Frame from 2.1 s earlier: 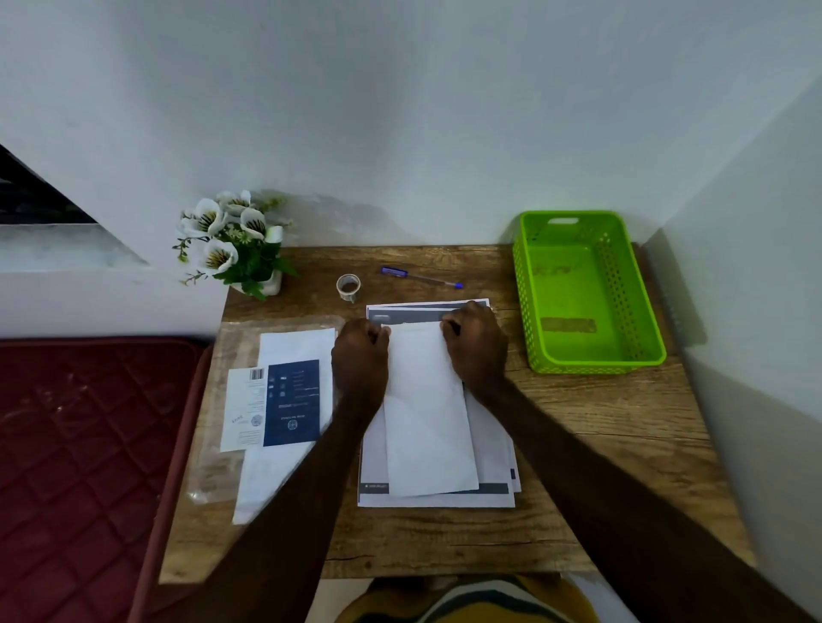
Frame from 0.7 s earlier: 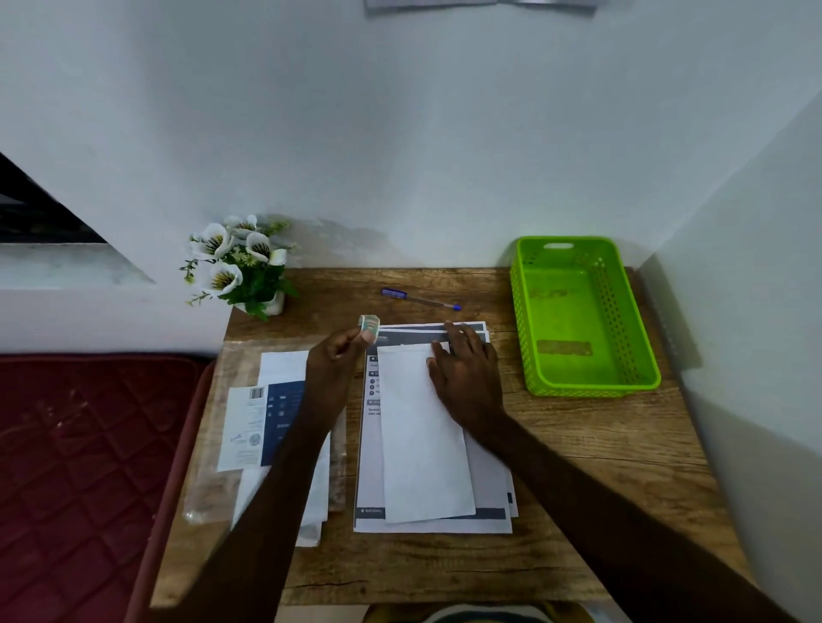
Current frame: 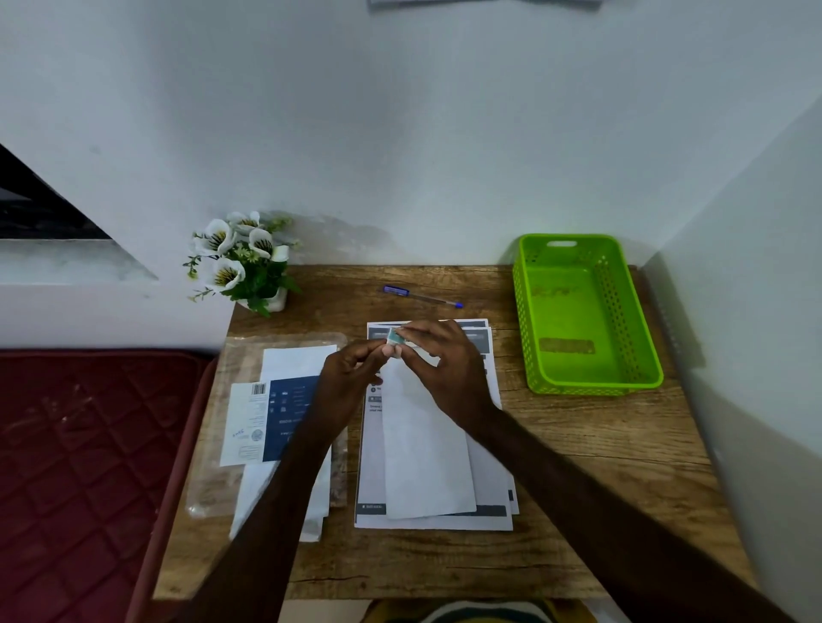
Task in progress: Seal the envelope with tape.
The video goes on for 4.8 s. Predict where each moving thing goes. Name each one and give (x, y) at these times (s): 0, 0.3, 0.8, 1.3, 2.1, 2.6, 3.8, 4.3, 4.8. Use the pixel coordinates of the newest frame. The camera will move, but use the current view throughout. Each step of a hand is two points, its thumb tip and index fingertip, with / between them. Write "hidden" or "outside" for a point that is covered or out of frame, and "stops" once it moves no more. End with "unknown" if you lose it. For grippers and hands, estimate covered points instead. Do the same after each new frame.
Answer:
small tape roll: (393, 343) (394, 344) (399, 338) (364, 316) (341, 303) stops
small patterned piece of tape: hidden hidden (406, 323) (424, 319) (427, 335) (425, 344) (452, 350) (444, 346) (446, 345)
left hand: (385, 344)/(395, 343) (387, 344)/(396, 347) (390, 341)/(390, 339) (364, 320)/(349, 324) (425, 366)/(405, 342) (425, 359)/(414, 348) (421, 336)/(419, 335) (429, 343)/(426, 347) (440, 344)/(425, 341)
right hand: (401, 346)/(405, 326) (408, 340)/(409, 330) (419, 324)/(415, 321) (435, 323)/(434, 323) (434, 338)/(437, 339) (430, 349)/(432, 351) (450, 355)/(451, 368) (438, 348)/(451, 358) (435, 345)/(455, 359)

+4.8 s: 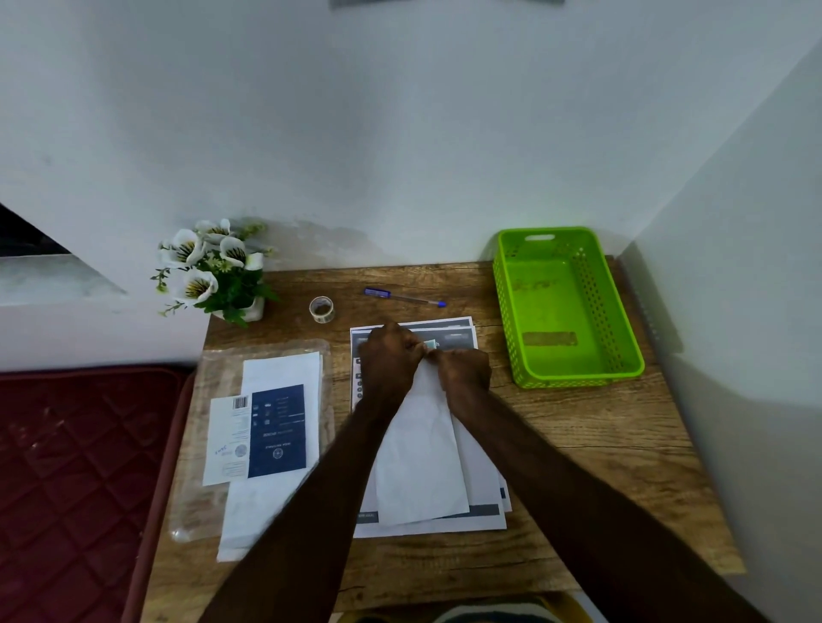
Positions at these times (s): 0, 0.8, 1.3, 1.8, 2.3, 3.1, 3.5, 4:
right hand: (420, 346)/(441, 358) (423, 351)/(435, 367) (424, 361)/(435, 376) stops

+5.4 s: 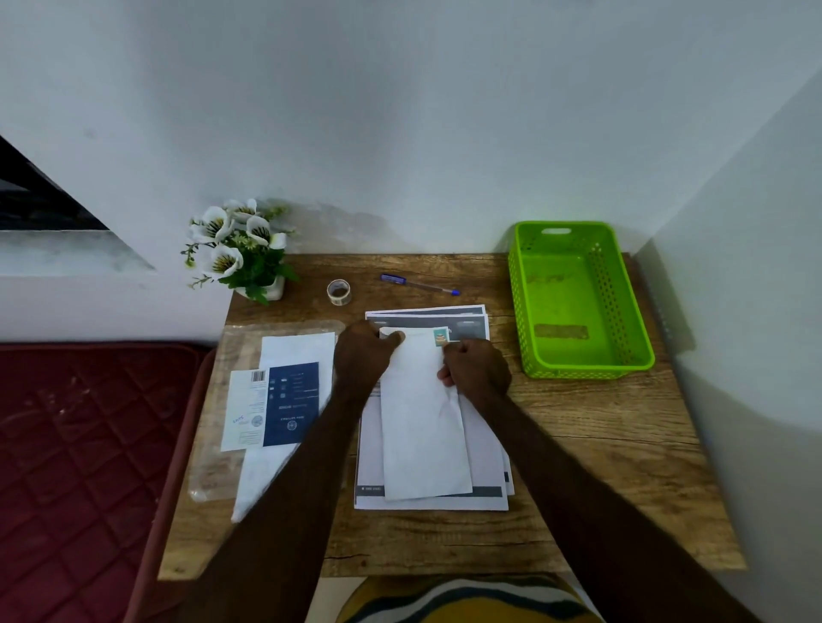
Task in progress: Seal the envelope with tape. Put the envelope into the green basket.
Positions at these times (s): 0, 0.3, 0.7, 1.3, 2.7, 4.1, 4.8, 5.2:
small patterned piece of tape: (442, 337) (442, 337) (444, 329) (448, 318) (441, 303) hidden hidden hidden
long white envelope: (423, 412) (422, 410) (424, 400) (422, 398) (419, 384) (565, 311) stops
printed sheet titled Store Kitchen Cloth: (484, 443) (484, 443) (484, 443) (484, 443) (484, 443) (427, 412) stops
left hand: (400, 331)/(384, 342) (395, 326)/(393, 339) (391, 320)/(391, 320) (393, 316)/(392, 317) (384, 305)/(383, 305) (384, 318)/(387, 324) (412, 344)/(411, 305) (414, 326)/(411, 319)
right hand: (451, 342)/(445, 365) (448, 339)/(447, 363) (443, 314)/(449, 341) (449, 311)/(443, 319) (440, 399)/(436, 386) (482, 341)/(480, 341) (437, 401)/(437, 371) (440, 421)/(443, 395)

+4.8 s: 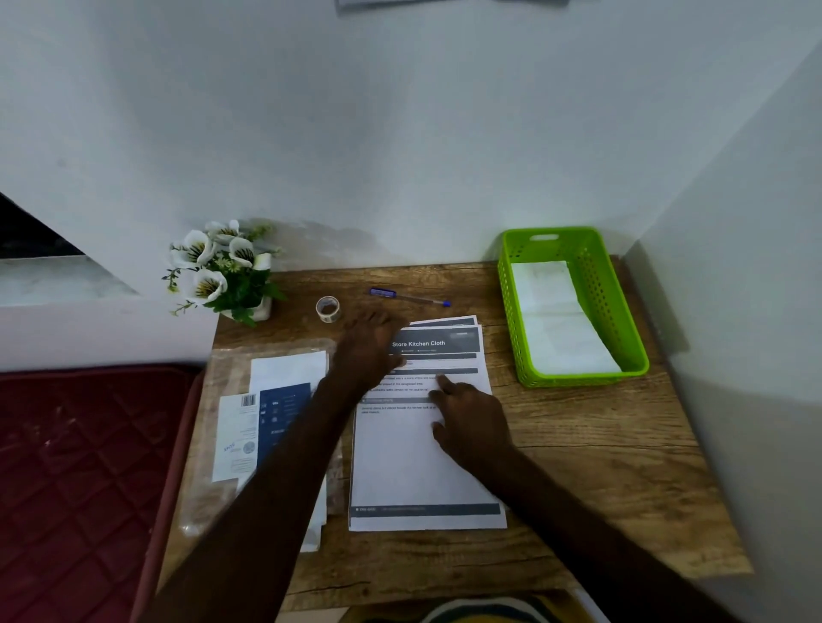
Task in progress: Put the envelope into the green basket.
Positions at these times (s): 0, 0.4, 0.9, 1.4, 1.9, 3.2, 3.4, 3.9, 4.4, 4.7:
printed sheet titled Store Kitchen Cloth: (424, 424) (421, 423) (420, 408) (410, 416) (417, 416) (410, 417) (409, 419) (425, 415) (426, 415) (421, 397)
left hand: (405, 358)/(402, 319) (406, 341)/(403, 333) (393, 359)/(404, 335) (399, 380)/(407, 347) (394, 373)/(395, 342) (394, 374)/(389, 341) (394, 374)/(389, 341) (400, 377)/(394, 335) (399, 377)/(392, 336) (383, 351)/(393, 333)
right hand: (433, 417)/(432, 386) (437, 437)/(439, 410) (438, 390)/(441, 381) (423, 382)/(418, 354) (428, 372)/(451, 338) (414, 373)/(417, 345) (412, 376)/(415, 351) (433, 382)/(436, 334) (437, 373)/(431, 327) (438, 340)/(436, 334)

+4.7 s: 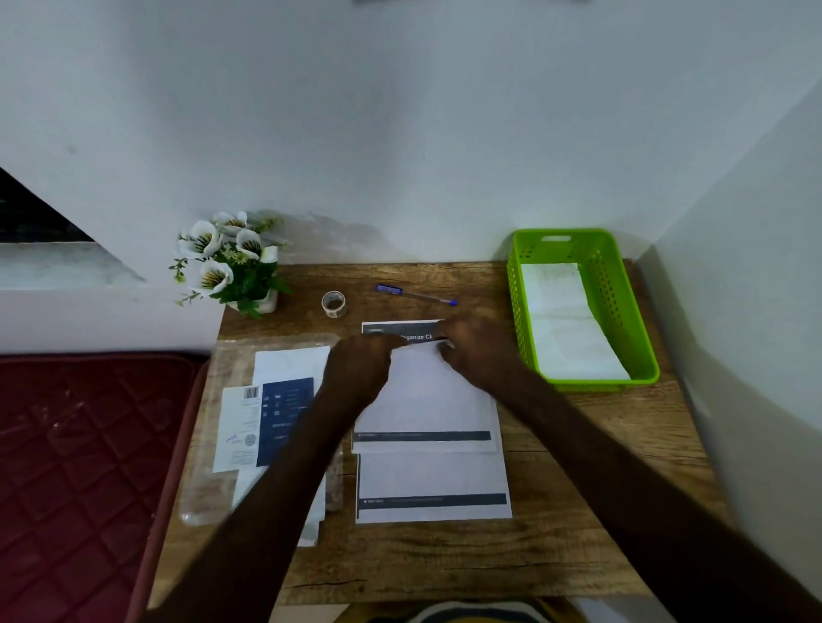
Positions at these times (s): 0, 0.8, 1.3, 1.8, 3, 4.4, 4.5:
printed sheet titled Store Kitchen Cloth: (424, 396) (414, 397) (422, 394) (412, 395) (427, 398) (425, 379) (422, 380)
left hand: (388, 348)/(398, 331) (401, 386)/(398, 353) (400, 387)/(397, 353) (399, 387)/(397, 353) (401, 387)/(398, 355) (394, 370)/(392, 334) (395, 370)/(395, 338)
right hand: (444, 339)/(442, 333) (426, 389)/(423, 363) (445, 377)/(453, 344) (417, 388)/(420, 357) (442, 372)/(448, 343) (429, 354)/(430, 345) (430, 356)/(431, 352)

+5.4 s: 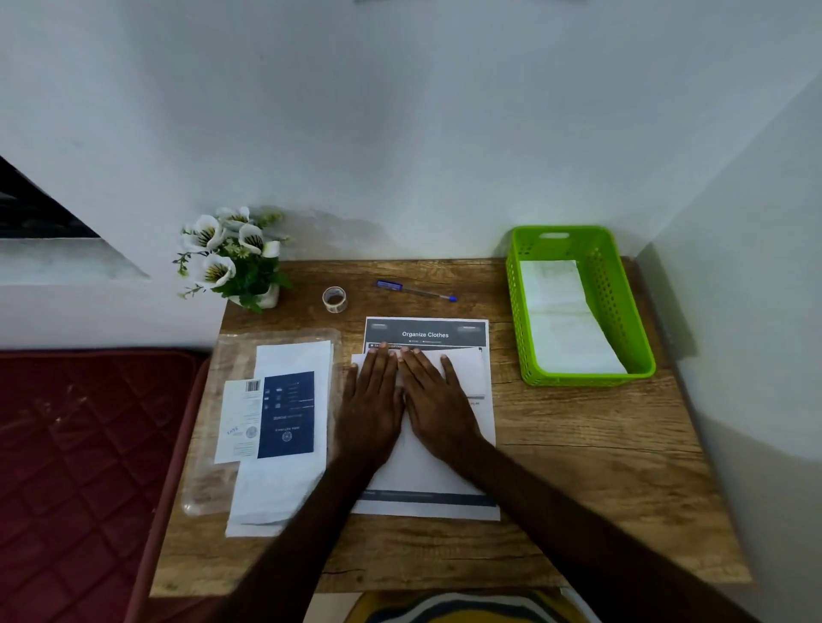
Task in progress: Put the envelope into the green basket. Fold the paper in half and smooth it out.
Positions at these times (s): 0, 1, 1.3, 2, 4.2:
left hand: (396, 389)/(389, 357) (396, 387)/(389, 355) (396, 386)/(384, 351) (300, 377)/(294, 347) (248, 387)/(254, 406)
right hand: (408, 393)/(404, 362) (418, 391)/(426, 355) (450, 390)/(471, 351) (362, 456)/(362, 430) (306, 299)/(297, 300)

